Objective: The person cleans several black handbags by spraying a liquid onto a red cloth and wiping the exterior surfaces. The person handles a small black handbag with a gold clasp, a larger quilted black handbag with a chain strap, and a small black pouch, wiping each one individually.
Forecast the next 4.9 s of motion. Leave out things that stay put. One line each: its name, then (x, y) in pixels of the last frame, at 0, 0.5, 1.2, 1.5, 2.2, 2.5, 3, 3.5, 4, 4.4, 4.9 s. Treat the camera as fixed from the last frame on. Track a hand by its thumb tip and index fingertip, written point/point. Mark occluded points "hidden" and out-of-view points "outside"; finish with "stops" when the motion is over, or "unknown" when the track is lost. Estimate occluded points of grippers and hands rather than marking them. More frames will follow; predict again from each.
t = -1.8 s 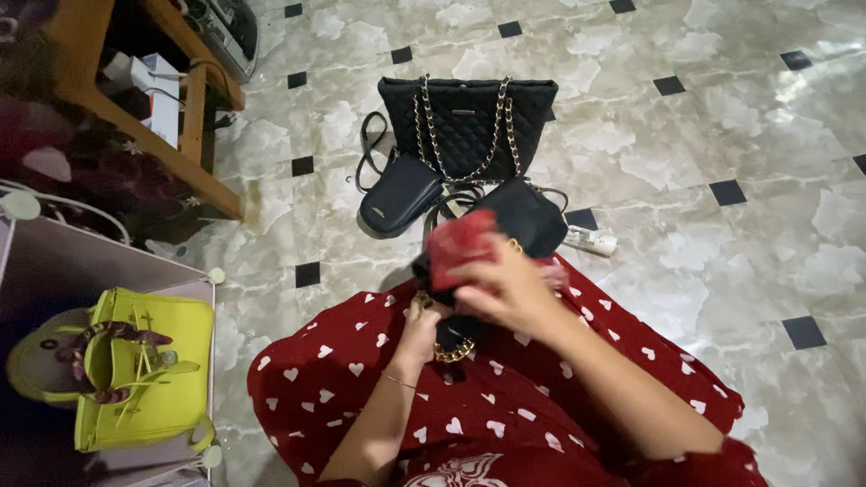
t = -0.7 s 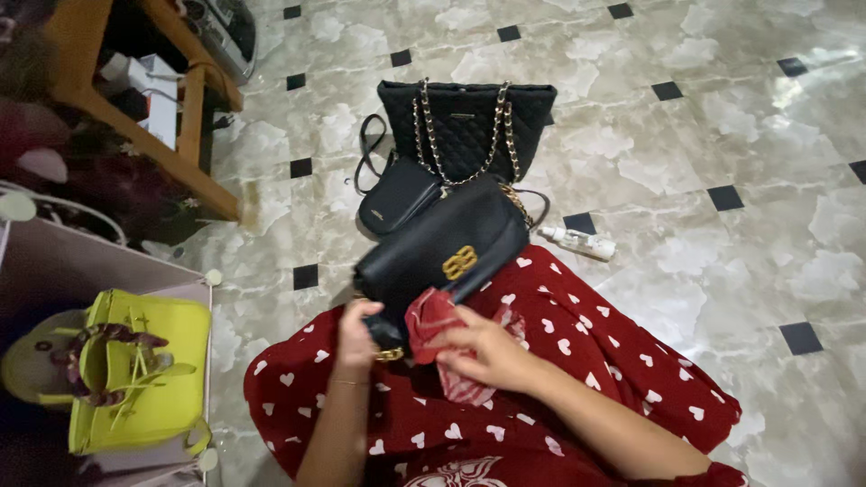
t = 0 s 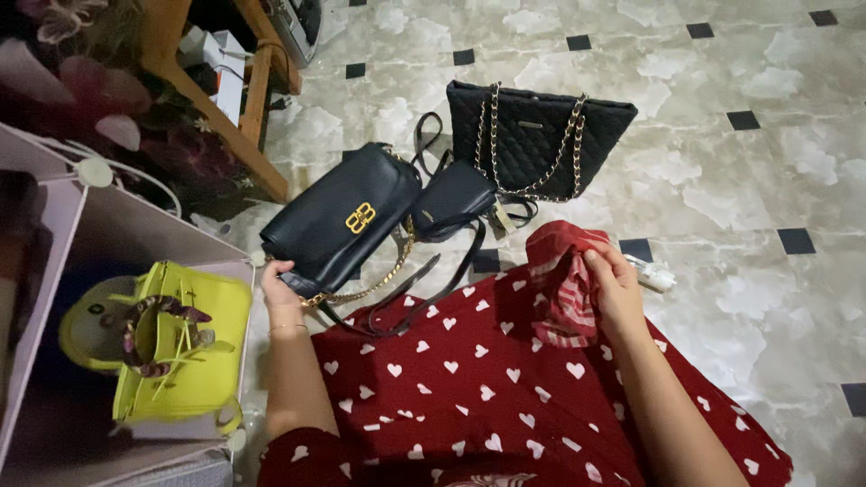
black handbag with gold clasp: (341, 219) (332, 242) (340, 246) stops
small black pouch: (452, 200) (452, 200) (450, 193) (455, 197) (548, 297) (546, 300) (516, 268) (505, 271) (496, 268) (490, 272) (467, 273)
red checked cloth: (563, 280) (550, 267) (635, 255) (639, 230) (564, 220) (564, 220) (564, 220) (564, 220) (564, 220) (564, 220) (548, 213)
small white spray bottle: (651, 275) (651, 275) hidden hidden (661, 280) (666, 290) (603, 312) (565, 311) (557, 327) (620, 242) hidden
left hand: (284, 262)/(287, 254) (283, 272)/(284, 275) (449, 234)/(412, 183) (462, 230)/(421, 184) (545, 332)/(496, 285) (526, 300)/(527, 296) (482, 272)/(466, 250) (459, 272)/(468, 255) (449, 270)/(459, 251) (444, 275)/(455, 255) (430, 275)/(438, 260)
right hand: (589, 253)/(579, 244) (586, 249)/(575, 239) (668, 255)/(679, 233) (650, 238)/(682, 215) (646, 280)/(653, 262) (655, 287)/(649, 257) (595, 281)/(577, 303) (546, 289)/(550, 317) (536, 310)/(547, 329) (603, 244)/(618, 240) (549, 244)/(562, 196)

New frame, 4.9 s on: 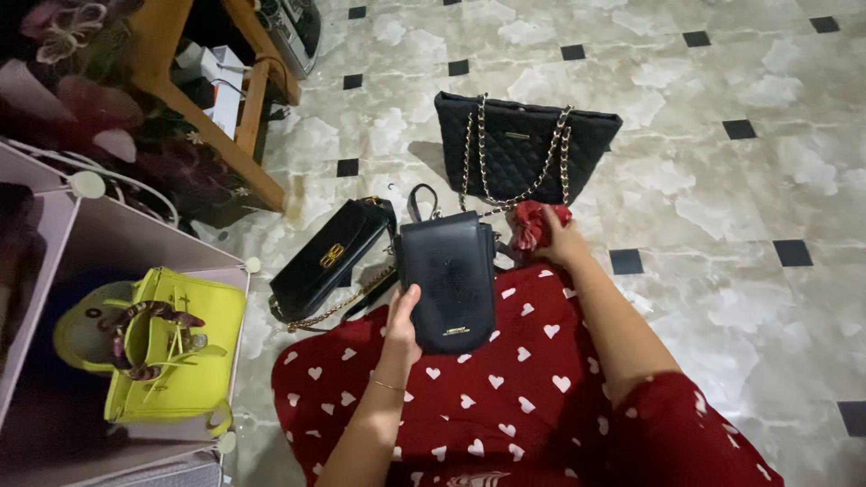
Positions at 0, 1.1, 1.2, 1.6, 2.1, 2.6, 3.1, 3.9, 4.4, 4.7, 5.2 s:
small black pouch: (448, 284) (457, 303) (451, 305) (445, 293) (440, 304) (440, 291) (428, 292) (431, 303) (411, 314) (416, 311) (424, 306)
red checked cloth: (536, 225) (461, 256) (442, 254) (453, 276) (431, 265) (427, 304) (448, 304) (408, 277) (444, 254) (402, 287) (448, 285)
left hand: (412, 286)/(422, 271) (409, 283)/(422, 266) (404, 284)/(425, 265) (403, 289)/(413, 273) (413, 299)/(412, 275) (372, 302)/(400, 271) (367, 289)/(386, 272) (385, 299)/(404, 289) (435, 340)/(402, 294) (441, 320)/(429, 314) (442, 324)/(420, 297)
right hand: (537, 256)/(550, 208) (440, 300)/(456, 238) (427, 296)/(442, 237) (450, 297)/(439, 260) (432, 284)/(417, 240) (427, 320)/(413, 284) (447, 314)/(439, 286) (416, 305)/(402, 267) (440, 268)/(447, 221) (404, 315)/(396, 276) (458, 284)/(464, 252)

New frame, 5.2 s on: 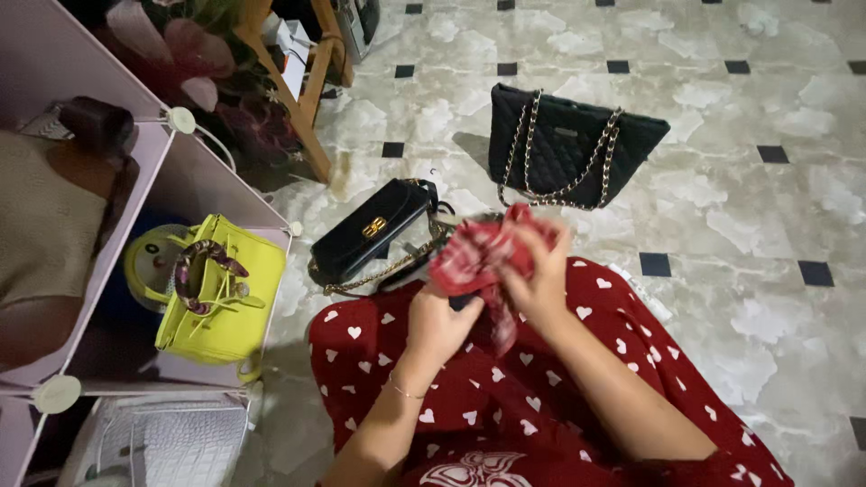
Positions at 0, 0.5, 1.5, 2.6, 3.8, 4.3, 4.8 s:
small black pouch: (467, 277) (457, 266) (505, 240) (491, 277) (480, 288) (460, 245) (493, 296)
red checked cloth: (490, 261) (500, 268) (495, 289) (571, 262) (531, 250) (565, 291) (505, 212)
left hand: (482, 295)/(464, 269) (458, 270)/(443, 242) (479, 238)/(499, 219) (463, 258)/(511, 266) (446, 268)/(499, 251) (401, 231)/(458, 210) (455, 269)/(503, 260)
right hand: (500, 261)/(510, 232) (502, 276)/(520, 247) (509, 303)/(522, 258) (593, 279)/(612, 242) (539, 272)/(548, 233) (558, 310)/(571, 275) (511, 210)/(527, 175)

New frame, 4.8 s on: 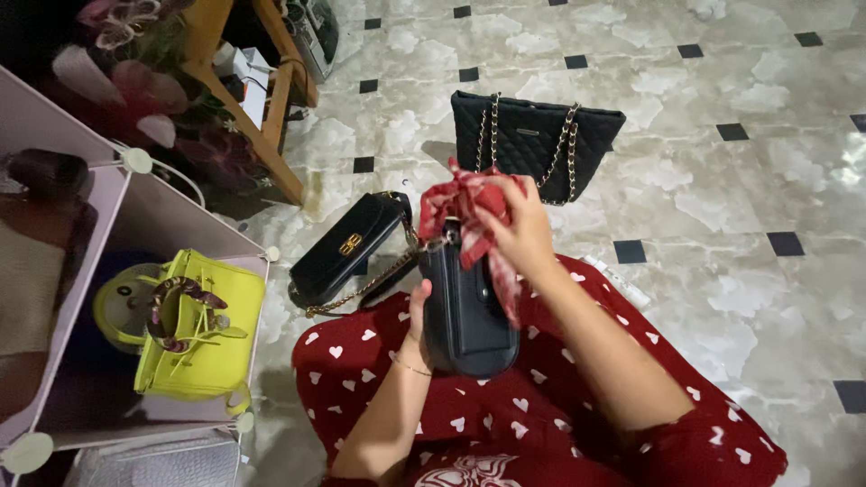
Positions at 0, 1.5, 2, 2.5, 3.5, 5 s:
small black pouch: (467, 300) (437, 273) (435, 258) (445, 257) (403, 292) (436, 255)
red checked cloth: (470, 216) (463, 352) (443, 298) (450, 294) (488, 326) (485, 336)
left hand: (426, 278)/(474, 264) (391, 266)/(444, 249) (419, 256)/(460, 255) (432, 266)/(462, 255) (346, 273)/(398, 243) (398, 251)/(417, 240)
right hand: (475, 214)/(487, 178) (472, 369)/(476, 336) (453, 333)/(454, 295) (459, 313)/(457, 276) (483, 317)/(483, 290) (486, 332)/(485, 294)

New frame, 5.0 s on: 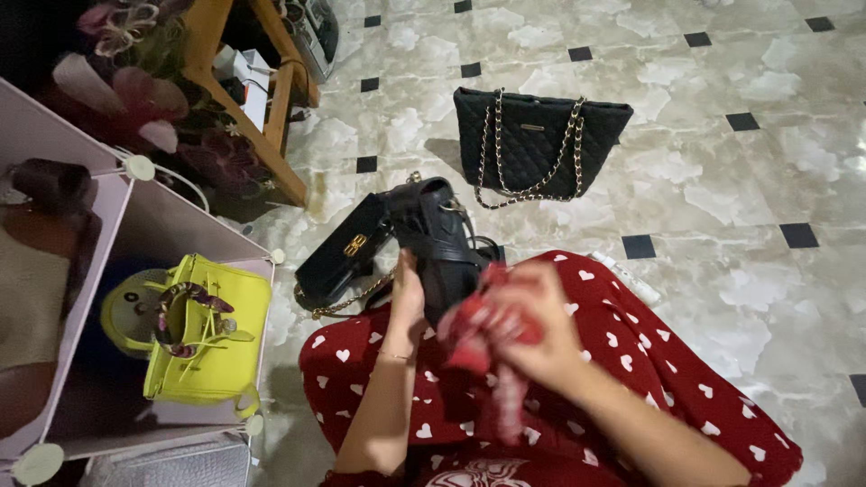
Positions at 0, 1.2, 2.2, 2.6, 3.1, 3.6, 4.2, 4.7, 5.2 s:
small black pouch: (440, 253) (425, 250) (448, 232) (433, 255) (414, 284) (398, 289) (408, 290) stops
red checked cloth: (490, 335) (484, 284) (513, 292) (510, 302) (594, 280) (593, 252) (555, 304) (540, 254) (571, 239)
left hand: (401, 250)/(420, 239) (414, 219)/(431, 207) (442, 248)/(410, 222) (473, 264)/(470, 237) (363, 215)/(372, 235) (522, 279)/(529, 269) (545, 354)/(548, 340) (510, 353)/(511, 359) (531, 400)/(537, 394)
right hand: (491, 332)/(489, 293) (477, 312)/(484, 273) (507, 290)/(508, 262) (514, 302)/(488, 272) (585, 270)/(567, 252) (628, 242)/(608, 205) (558, 324)/(549, 303) (556, 279)/(557, 254) (579, 246)/(586, 224)

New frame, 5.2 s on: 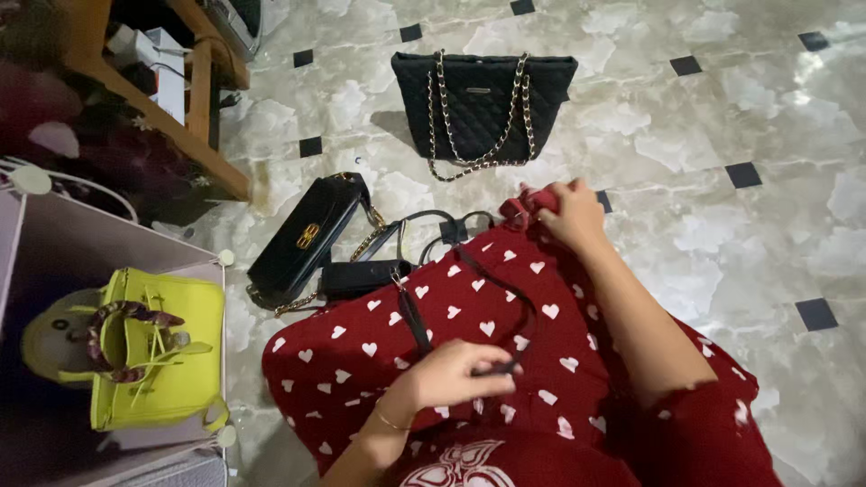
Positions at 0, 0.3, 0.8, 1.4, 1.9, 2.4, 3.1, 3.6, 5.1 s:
small black pouch: (365, 277) (367, 270) (363, 273) (418, 249) (462, 229) (508, 276) (504, 269) (501, 264) (523, 273)
red checked cloth: (533, 208) (558, 290) (572, 206) (617, 159) (602, 195) (542, 247) (477, 265) (602, 208) (586, 214)
left hand: (504, 383)/(510, 375) (487, 281)/(490, 266) (337, 202)/(345, 198) (431, 272)/(408, 220) (434, 238)/(418, 194) (504, 293)/(484, 259) (495, 281)/(471, 247) (500, 299)/(476, 268) (540, 339)/(533, 287)
right hand: (542, 215)/(548, 191) (566, 288)/(524, 216) (577, 189)/(579, 168) (643, 143)/(647, 119) (614, 197)/(615, 158) (543, 245)/(555, 230) (491, 305)/(494, 267) (604, 214)/(611, 186) (578, 221)/(558, 220)

